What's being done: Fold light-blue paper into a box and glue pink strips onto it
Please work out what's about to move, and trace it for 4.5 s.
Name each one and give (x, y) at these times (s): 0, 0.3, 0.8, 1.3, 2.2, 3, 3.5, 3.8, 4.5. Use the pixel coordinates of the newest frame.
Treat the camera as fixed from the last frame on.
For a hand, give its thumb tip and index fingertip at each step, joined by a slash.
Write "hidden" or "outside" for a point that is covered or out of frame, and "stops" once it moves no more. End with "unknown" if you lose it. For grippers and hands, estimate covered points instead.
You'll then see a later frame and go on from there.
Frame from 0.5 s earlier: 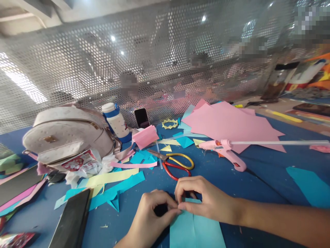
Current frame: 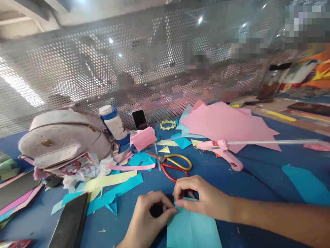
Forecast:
light-blue folded paper box: (192, 231) (191, 232) (193, 231) (191, 232) (188, 233) (185, 230) (189, 234) (188, 234) (191, 245)
left hand: (174, 208)/(173, 214) (174, 207)/(174, 206) (176, 208)/(174, 212) (175, 205)/(171, 215) (167, 203)/(169, 198) (164, 200)/(171, 205) (169, 206)/(180, 212) (168, 205)/(173, 208) (174, 214)/(175, 214)
right hand: (179, 205)/(178, 206) (179, 204)/(178, 206) (180, 203)/(177, 199) (181, 201)/(177, 198) (180, 185)/(177, 188) (179, 198)/(174, 205) (177, 202)/(179, 202) (176, 197)/(180, 200) (238, 166)/(233, 157)

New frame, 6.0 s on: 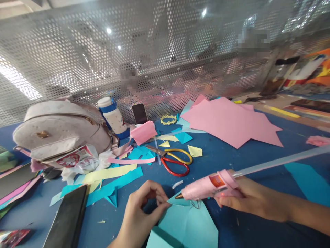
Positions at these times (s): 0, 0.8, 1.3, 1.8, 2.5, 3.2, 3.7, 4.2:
light-blue folded paper box: (185, 229) (186, 234) (186, 230) (186, 226) (185, 223) (183, 222) (180, 235) outside
pink hot glue gun: (214, 186) hidden hidden hidden (222, 182) (219, 145) (225, 145) (230, 145)
left hand: (168, 202)/(165, 200) (169, 205)/(167, 203) (169, 205)/(167, 202) (168, 203)/(166, 201) (168, 202)/(165, 201) (167, 197)/(166, 192) (165, 197)/(167, 193) (173, 209)/(167, 195)

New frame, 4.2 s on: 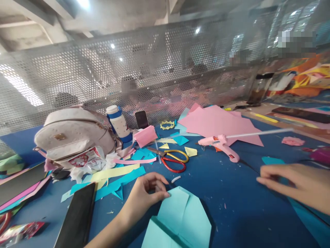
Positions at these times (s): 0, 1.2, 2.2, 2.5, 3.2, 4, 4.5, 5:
light-blue folded paper box: (178, 223) (169, 219) (169, 218) (169, 216) (169, 216) stops
small whitish glue stick piece: (176, 179) (165, 196) (168, 199) (169, 198) (171, 198) (174, 197) (173, 197) (173, 187)
left hand: (172, 193)/(167, 185) (151, 200)/(170, 205) (152, 199)/(169, 205) (153, 198)/(170, 205) (153, 197)/(169, 206) (152, 198)/(169, 206) (153, 197)/(169, 206) (150, 199)/(170, 198)
right hand: (254, 177)/(266, 182) (165, 194)/(165, 196) (167, 193)/(168, 200) (168, 194)/(169, 200) (170, 194)/(171, 201) (172, 194)/(173, 201) (172, 191)/(173, 197) (172, 188)/(169, 191)

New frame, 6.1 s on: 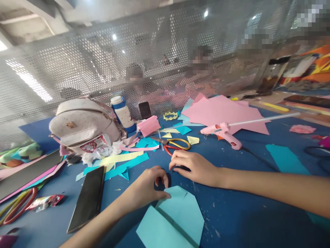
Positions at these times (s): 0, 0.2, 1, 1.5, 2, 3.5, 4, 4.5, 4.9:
light-blue folded paper box: (172, 219) (173, 228) (172, 229) (173, 232) (174, 235) (170, 187) (177, 205) (175, 200) (172, 190)
left hand: (170, 197)/(168, 189) (169, 195)/(168, 191) (168, 185)/(170, 189) (169, 185)/(170, 190) (172, 189)/(169, 197) (158, 165)/(157, 172) (161, 171)/(151, 185) (168, 177)/(161, 185) (166, 177)/(160, 183)
right hand: (175, 169)/(171, 172) (173, 186)/(176, 185) (177, 186)/(178, 185) (176, 185)/(178, 187) (174, 190)/(176, 189) (172, 168)/(176, 168) (173, 167)/(183, 175) (173, 174)/(181, 172) (173, 175)/(177, 173)

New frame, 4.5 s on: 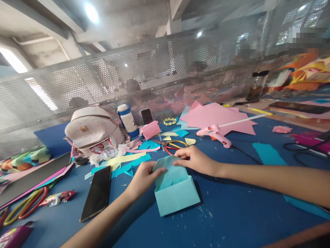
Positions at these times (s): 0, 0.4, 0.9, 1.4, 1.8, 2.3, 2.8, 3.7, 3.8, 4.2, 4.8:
light-blue folded paper box: (174, 186) (172, 179) (170, 177) (176, 195) (178, 197) (175, 183) (173, 173) (170, 168) (170, 167) (170, 163) (169, 160)
left hand: (168, 167)/(162, 176) (167, 167)/(162, 174) (166, 175)/(156, 179) (169, 187)/(162, 189) (168, 191)/(165, 191) (163, 178)/(160, 182) (156, 159)/(159, 154) (167, 184)/(179, 178) (168, 182)/(181, 176) (160, 170)/(162, 155) (157, 167)/(155, 149)
right hand: (172, 164)/(179, 165) (172, 165)/(176, 166) (173, 174)/(180, 170) (180, 191)/(178, 183) (183, 188)/(189, 179) (180, 177)/(184, 170) (180, 169)/(173, 160) (176, 166)/(167, 152) (176, 167)/(167, 153) (177, 154)/(169, 147) (176, 154)/(166, 143)

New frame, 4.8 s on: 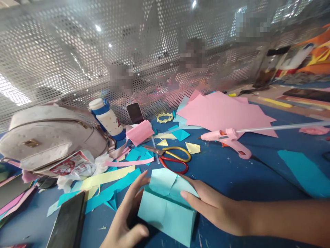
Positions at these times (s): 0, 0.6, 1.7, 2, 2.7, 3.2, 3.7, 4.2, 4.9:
light-blue folded paper box: (168, 207) (171, 207) (174, 218) (159, 191) (162, 188) (162, 187) (163, 188) (163, 192) (159, 188)
left hand: (146, 227)/(144, 173) (158, 210)/(156, 182) (157, 212)/(159, 186) (147, 195)/(143, 174) (149, 161)/(155, 161) (156, 169)/(156, 163) (153, 200)/(140, 185) (158, 200)/(155, 185) (157, 194)/(155, 184)
right hand: (179, 192)/(161, 166) (184, 209)/(163, 169) outside/(154, 202) (176, 206)/(163, 167) (173, 189)/(168, 157) (174, 187)/(167, 156) (177, 183)/(164, 167) (176, 181)/(162, 177) (175, 185)/(168, 168)

